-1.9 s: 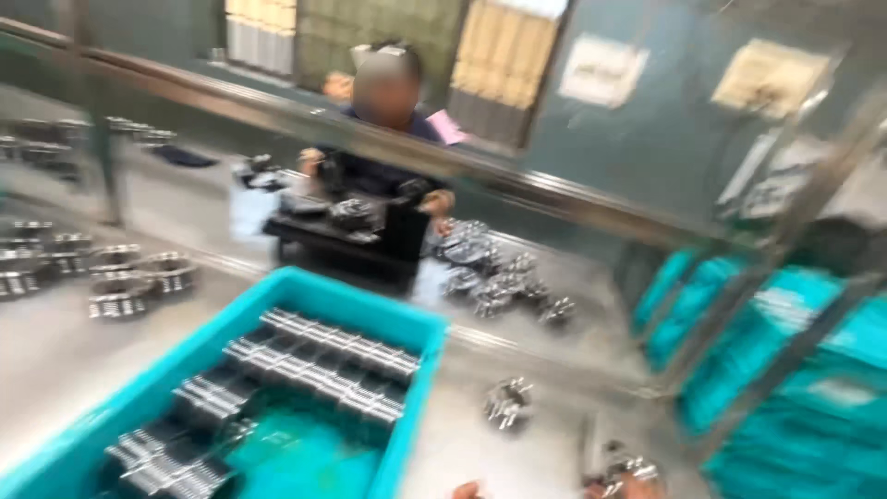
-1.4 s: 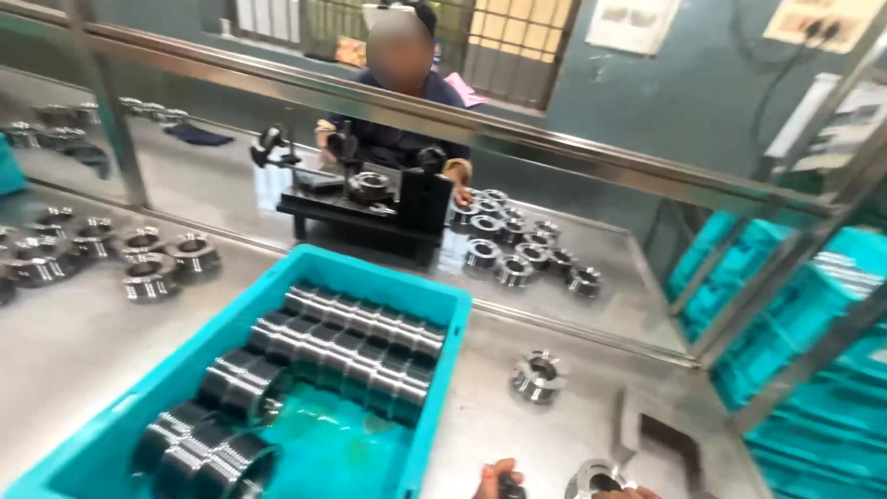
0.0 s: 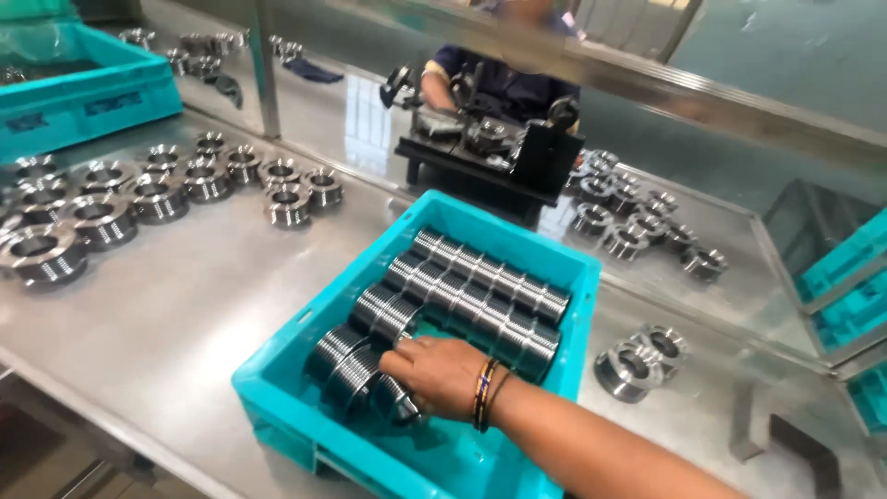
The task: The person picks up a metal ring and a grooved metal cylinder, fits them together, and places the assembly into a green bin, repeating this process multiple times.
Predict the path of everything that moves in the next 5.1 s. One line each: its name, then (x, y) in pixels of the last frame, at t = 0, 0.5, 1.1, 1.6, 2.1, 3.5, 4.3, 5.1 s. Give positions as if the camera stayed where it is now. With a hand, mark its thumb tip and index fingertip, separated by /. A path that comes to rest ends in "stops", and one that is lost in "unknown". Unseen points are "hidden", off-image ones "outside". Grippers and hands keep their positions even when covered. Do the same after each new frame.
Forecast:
black ring gauge: hidden (610, 488) outside outside (651, 497) (639, 497) outside hidden
grooved steel cylinder: (398, 396) (710, 472) outside outside outside (803, 480) (703, 469) (728, 401)
right hand: (414, 394)/(399, 372) (692, 450)/(708, 430) outside/(661, 498) outside/(680, 478) outside/(666, 476) outside/(786, 482) outside/(699, 485) (487, 367)/(443, 322)

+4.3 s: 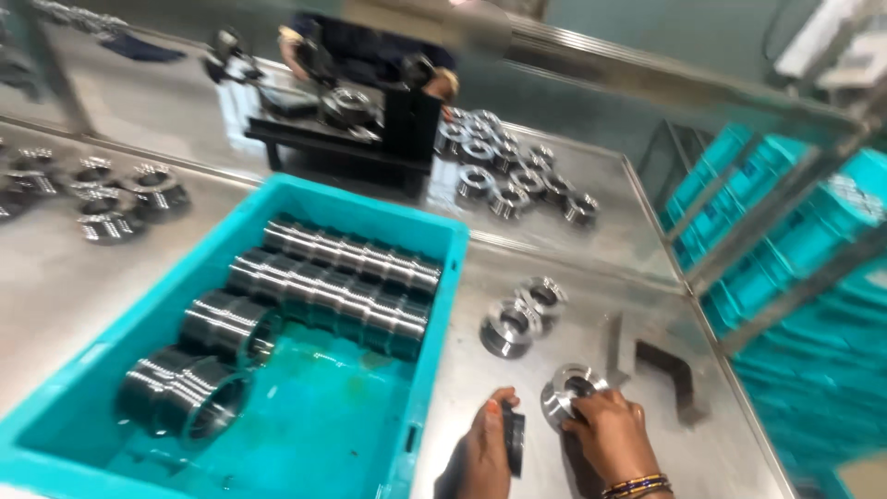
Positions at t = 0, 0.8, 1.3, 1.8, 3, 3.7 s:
grooved steel cylinder: (574, 396) (567, 337) stops
grooved steel cylinder: (201, 399) (201, 399) (256, 371) (354, 356) (550, 451) (544, 444)
right hand: (568, 426)/(575, 410) (341, 351)/(282, 311) (239, 375)/(216, 370) (364, 351)/(374, 322) (540, 485)/(534, 460) (545, 456)/(555, 402)

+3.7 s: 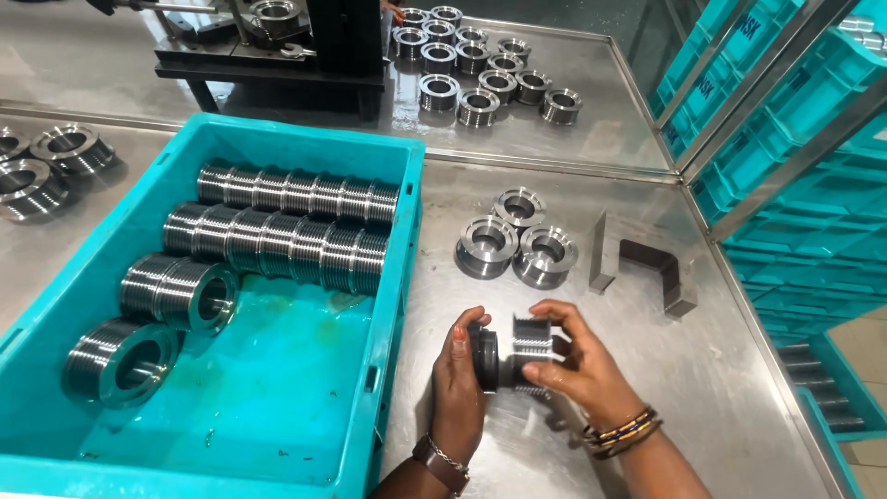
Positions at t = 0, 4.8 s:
grooved steel cylinder: (535, 353) (473, 290)
right hand: (529, 370)/(538, 314) (477, 313)/(466, 295)

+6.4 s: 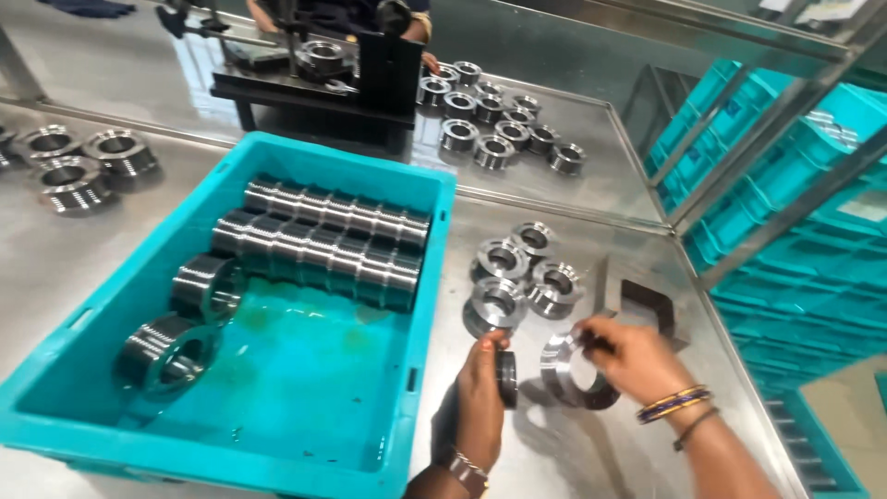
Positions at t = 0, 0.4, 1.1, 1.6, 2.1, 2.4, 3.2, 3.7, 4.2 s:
black ring gauge: (507, 378) (504, 373) (499, 362) (495, 359) (495, 359) (505, 360) (496, 370) (491, 362) (482, 359)
grooved steel cylinder: (578, 369) (566, 382) (533, 360) (527, 358) (524, 359) (530, 360) (635, 331) (636, 317) (626, 313)
left hand: (482, 344)/(505, 336) (484, 344)/(502, 330) (476, 340)/(497, 326) (475, 340)/(495, 323) (477, 341)/(500, 324) (491, 345)/(500, 318) (463, 339)/(490, 331) (457, 335)/(483, 324) (456, 334)/(479, 327)
right hand: (593, 346)/(580, 321) (559, 376)/(553, 336) (521, 388)/(524, 334) (517, 391)/(519, 334) (514, 397)/(516, 338) (520, 370)/(517, 333) (618, 350)/(638, 318) (615, 333)/(629, 318) (603, 331)/(619, 314)

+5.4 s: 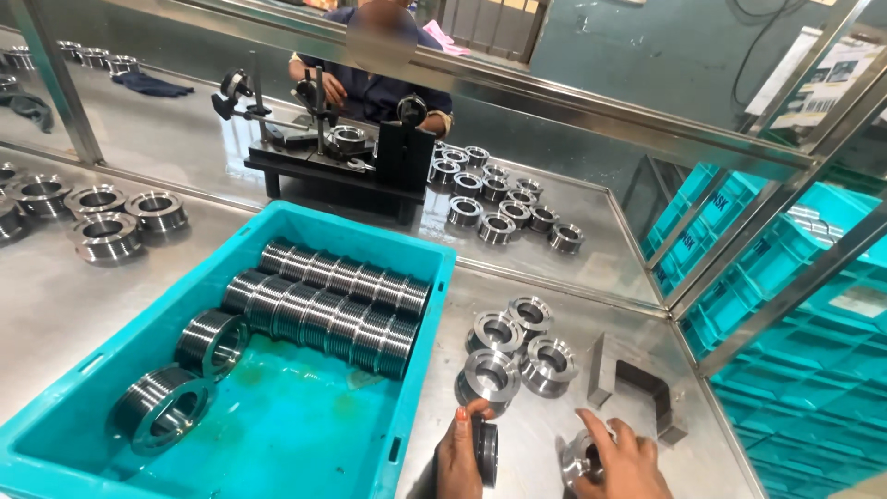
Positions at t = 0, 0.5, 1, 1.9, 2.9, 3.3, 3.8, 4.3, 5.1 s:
black ring gauge: (485, 450) (487, 449) (483, 448) (511, 441) (520, 430) (527, 424) (523, 428) (514, 431) (509, 438)
grooved steel cylinder: (588, 460) (551, 463) (528, 452) (535, 447) (546, 439) (552, 435) (548, 438) (538, 441) (532, 445)
left hand: (457, 413)/(483, 407) (459, 411)/(485, 406) (452, 410)/(481, 405) (487, 416)/(509, 399) (522, 429)/(516, 389) (522, 429)/(523, 395) (517, 426)/(518, 398) (508, 419)/(516, 399) (505, 419)/(512, 391)
right hand: (580, 481)/(586, 408) (549, 486)/(549, 430) (525, 464)/(531, 415) (523, 466)/(529, 411) (549, 435)/(544, 405) (552, 431)/(551, 403) (544, 438)/(547, 404) (536, 444)/(541, 406) (526, 453)/(533, 409)

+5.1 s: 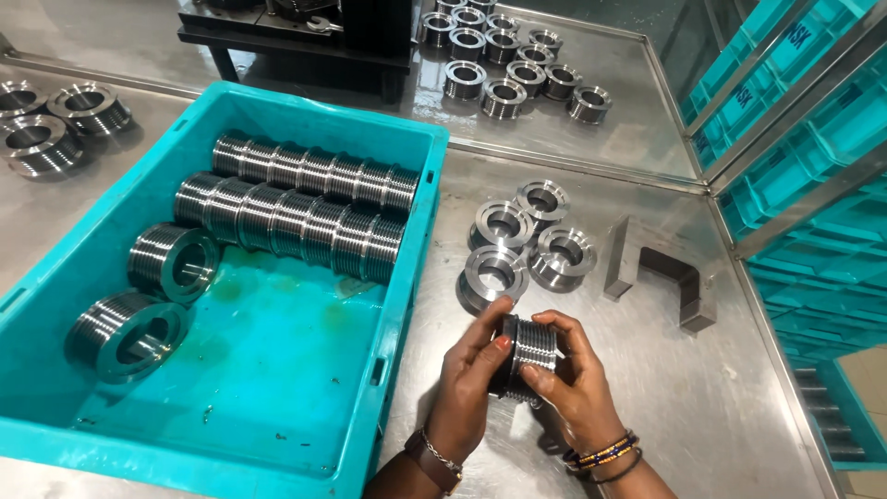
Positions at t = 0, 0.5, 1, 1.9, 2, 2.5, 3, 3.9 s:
black ring gauge: (504, 356) (500, 360) (507, 353) (491, 362) (491, 362) (489, 364) (486, 365) (479, 359)
grooved steel cylinder: (532, 360) (525, 363) (531, 360) (638, 313) (644, 307) (657, 282) (655, 282) (554, 312)
left hand: (499, 337)/(509, 303) (489, 330)/(503, 300) (503, 338)/(507, 297) (458, 322)/(491, 312) (457, 323)/(490, 312) (454, 323)/(489, 313) (454, 325)/(490, 315) (443, 328)/(481, 311)
right hand: (524, 370)/(535, 321) (518, 376)/(528, 326) (525, 365)/(534, 322) (625, 337)/(645, 322) (628, 330)/(644, 317) (634, 304)/(649, 286) (631, 303)/(647, 284) (508, 334)/(499, 289)

